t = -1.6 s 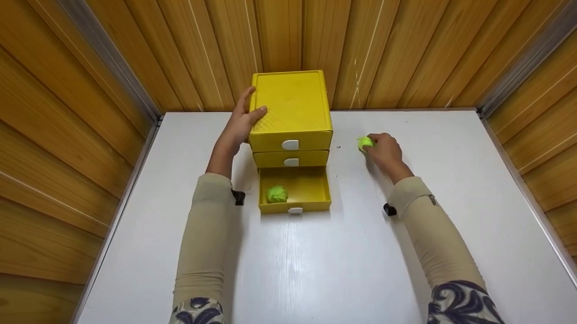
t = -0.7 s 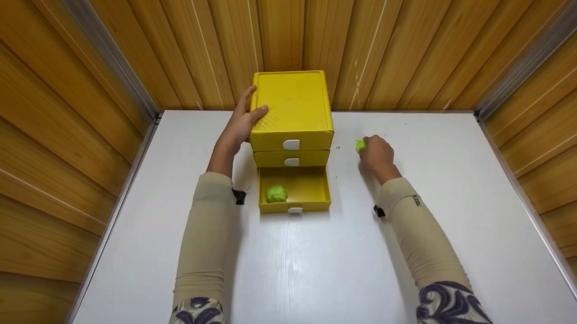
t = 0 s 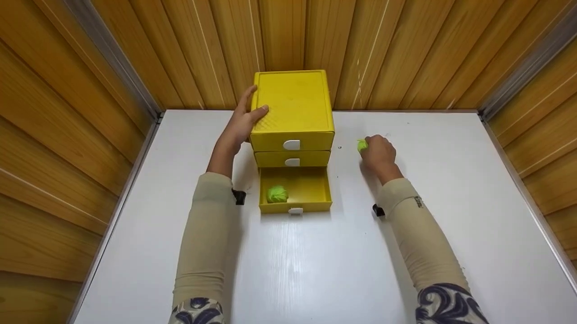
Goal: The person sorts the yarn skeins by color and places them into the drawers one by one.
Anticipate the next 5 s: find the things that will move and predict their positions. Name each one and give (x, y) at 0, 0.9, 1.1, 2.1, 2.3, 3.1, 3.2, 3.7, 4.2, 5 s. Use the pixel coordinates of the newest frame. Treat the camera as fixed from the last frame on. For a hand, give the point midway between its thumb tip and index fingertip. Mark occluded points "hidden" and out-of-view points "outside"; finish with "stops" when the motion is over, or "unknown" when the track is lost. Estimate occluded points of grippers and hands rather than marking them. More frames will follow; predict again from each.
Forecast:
light green yarn ball: (363, 145) (364, 145) (365, 144) (361, 144) (353, 151) (339, 166) (339, 165) (330, 171) (318, 180) (303, 187)
right hand: (369, 149) (370, 145) (371, 146) (363, 145) (355, 152) (340, 169) (340, 169) (333, 174) (320, 184) (304, 191)

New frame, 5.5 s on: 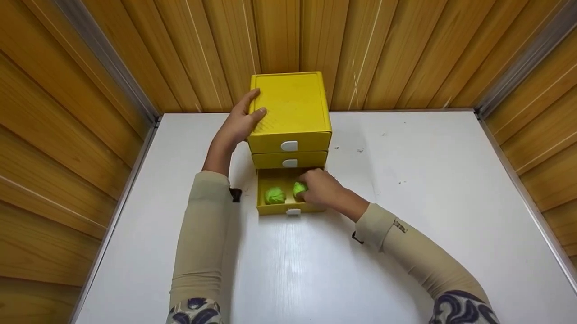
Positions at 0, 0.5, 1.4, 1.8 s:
right hand: (303, 197) (300, 191) (305, 193) (309, 210)

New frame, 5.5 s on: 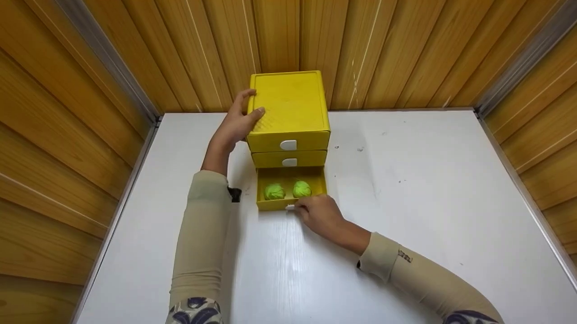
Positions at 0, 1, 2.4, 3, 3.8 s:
yellow plastic drawer with white handle: (291, 190) (290, 181) (289, 174) stops
right hand: (299, 211) (299, 195) (298, 178) (301, 185) (316, 202)

